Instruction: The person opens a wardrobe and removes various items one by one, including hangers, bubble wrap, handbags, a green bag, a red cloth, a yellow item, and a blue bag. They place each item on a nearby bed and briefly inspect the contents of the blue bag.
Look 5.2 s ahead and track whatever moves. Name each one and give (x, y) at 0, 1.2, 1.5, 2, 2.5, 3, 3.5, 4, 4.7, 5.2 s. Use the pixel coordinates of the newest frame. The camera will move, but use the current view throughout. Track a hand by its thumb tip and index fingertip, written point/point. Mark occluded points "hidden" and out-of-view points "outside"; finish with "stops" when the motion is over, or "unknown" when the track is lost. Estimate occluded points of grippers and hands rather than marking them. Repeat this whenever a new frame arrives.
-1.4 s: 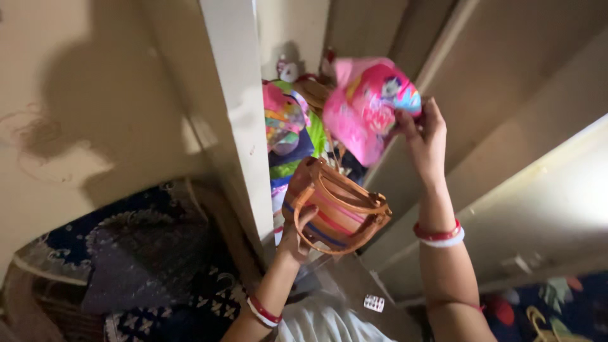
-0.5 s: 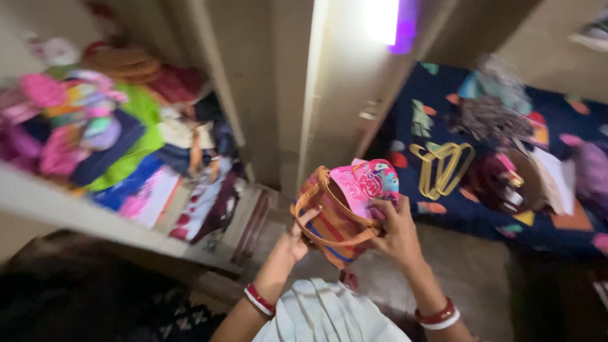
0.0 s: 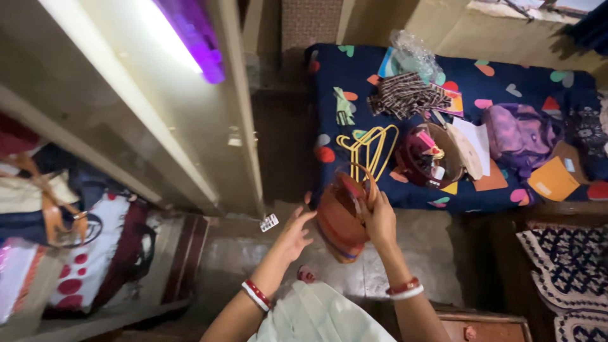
pink cartoon cap: (353, 188) (414, 107) stops
brown striped handbag: (342, 220) (374, 137) stops
left hand: (313, 214)/(301, 208) (333, 176)/(334, 165) (271, 180)/(276, 165) (71, 242)/(77, 225) outside outside outside outside outside outside
right hand: (360, 199)/(370, 191) (367, 166)/(366, 158) (309, 168)/(305, 160) (138, 206)/(130, 204) outside outside outside outside outside outside

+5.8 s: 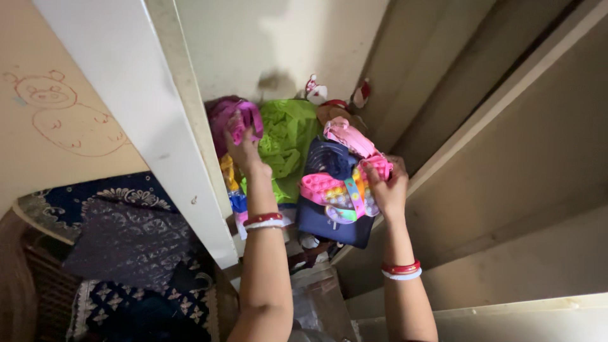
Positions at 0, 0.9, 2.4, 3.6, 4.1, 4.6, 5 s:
bunch of rainbow, pink and navy purses: (340, 188) outside outside outside stops
small magenta bag: (235, 122) (325, 251) outside outside stops
left hand: (251, 126)/(225, 123) (302, 269)/(311, 241) outside outside outside outside (326, 300)/(339, 298)
right hand: (366, 164)/(376, 162) outside outside outside outside outside (402, 333)/(403, 322)

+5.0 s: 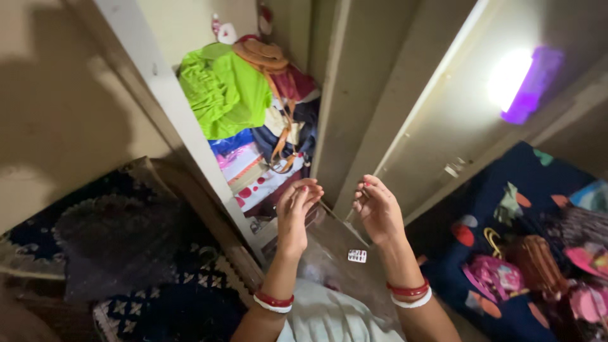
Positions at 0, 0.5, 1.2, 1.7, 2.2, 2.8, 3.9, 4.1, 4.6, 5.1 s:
tan woven sling bag: (261, 54) (261, 54) (248, 44) (245, 35) (282, 42) (338, 165) (525, 301) (542, 308) (539, 290) (549, 280)
left hand: (303, 188)/(313, 183) (262, 157)/(268, 152) (243, 123)/(247, 118) (249, 125)/(254, 120) (268, 140)/(263, 128) (318, 174)/(313, 159) (535, 298)/(536, 245) (549, 282)/(544, 236) (518, 259)/(540, 279) (566, 295)/(562, 280)
right hand: (369, 186)/(367, 178) (314, 131)/(309, 127) (252, 63)/(260, 30) (270, 47)/(264, 33) (311, 65)/(302, 60) (389, 171)/(370, 171) (571, 334)/(555, 316) (584, 340)/(567, 324) (598, 321)/(586, 308) (595, 337)/(562, 303)

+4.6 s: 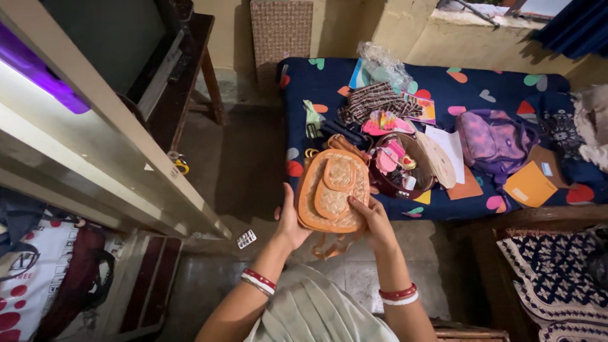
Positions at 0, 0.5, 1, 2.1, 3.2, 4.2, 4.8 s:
tan woven sling bag: (333, 190) (332, 179) (314, 197) (345, 124) stops
left hand: (287, 188)/(317, 188) (324, 196)/(323, 181) (314, 210)/(315, 202) (305, 204)/(304, 191) (19, 286)/(26, 270) outside outside
right hand: (353, 199)/(347, 192) (352, 216)/(332, 201) (332, 213)/(324, 216) (343, 184)/(336, 179) (116, 231)/(108, 226) outside outside

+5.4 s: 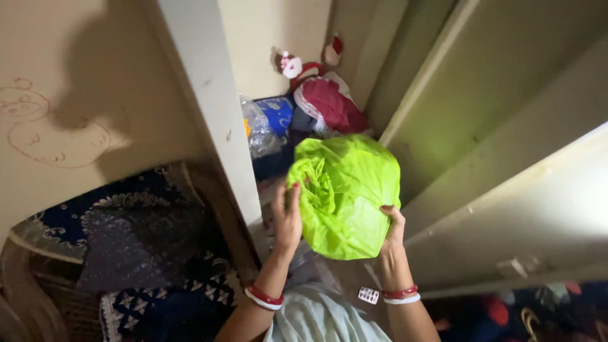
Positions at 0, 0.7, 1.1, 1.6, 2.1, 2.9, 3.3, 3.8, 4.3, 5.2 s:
lime green bag: (344, 197) (342, 278) (379, 338) outside outside outside outside outside outside outside
left hand: (296, 186)/(300, 180) (334, 242)/(347, 235) (352, 287)/(359, 284) outside outside outside outside outside outside outside
right hand: (384, 210)/(369, 195) (374, 304)/(392, 273) outside outside outside outside outside outside outside outside

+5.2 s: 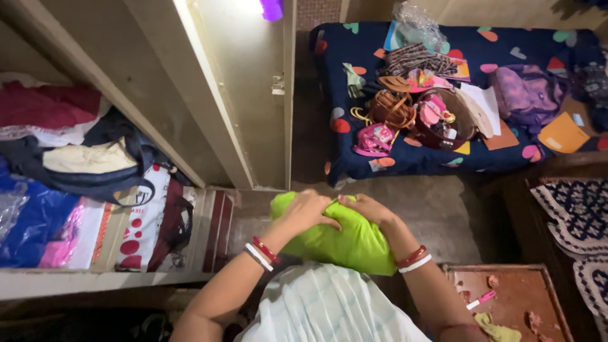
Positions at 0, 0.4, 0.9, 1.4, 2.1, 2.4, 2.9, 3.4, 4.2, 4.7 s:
lime green bag: (340, 236) (328, 241) (361, 187) (409, 93) (396, 82) (396, 82) (396, 82) (396, 82) hidden hidden
red cloth with white lace: (47, 107) (47, 107) (47, 107) (47, 107) (47, 107) (47, 107) (47, 107) (47, 107) (47, 107) outside
left hand: (339, 229)/(325, 207) (343, 226)/(327, 229) (376, 150)/(370, 137) (395, 131)/(393, 121) (393, 116)/(393, 109) (377, 101)/(379, 100) (240, 168)/(246, 163) (132, 255)/(139, 244) (49, 184)/(35, 176) (22, 170)/(14, 164)
right hand: (339, 198)/(339, 208) (342, 244)/(345, 214) (373, 183)/(378, 190) (427, 94)/(418, 92) (399, 103)/(398, 92) (387, 100)/(381, 92) (279, 145)/(271, 141) (177, 208)/(166, 207) (71, 137)/(59, 127) (32, 117)/(45, 105)

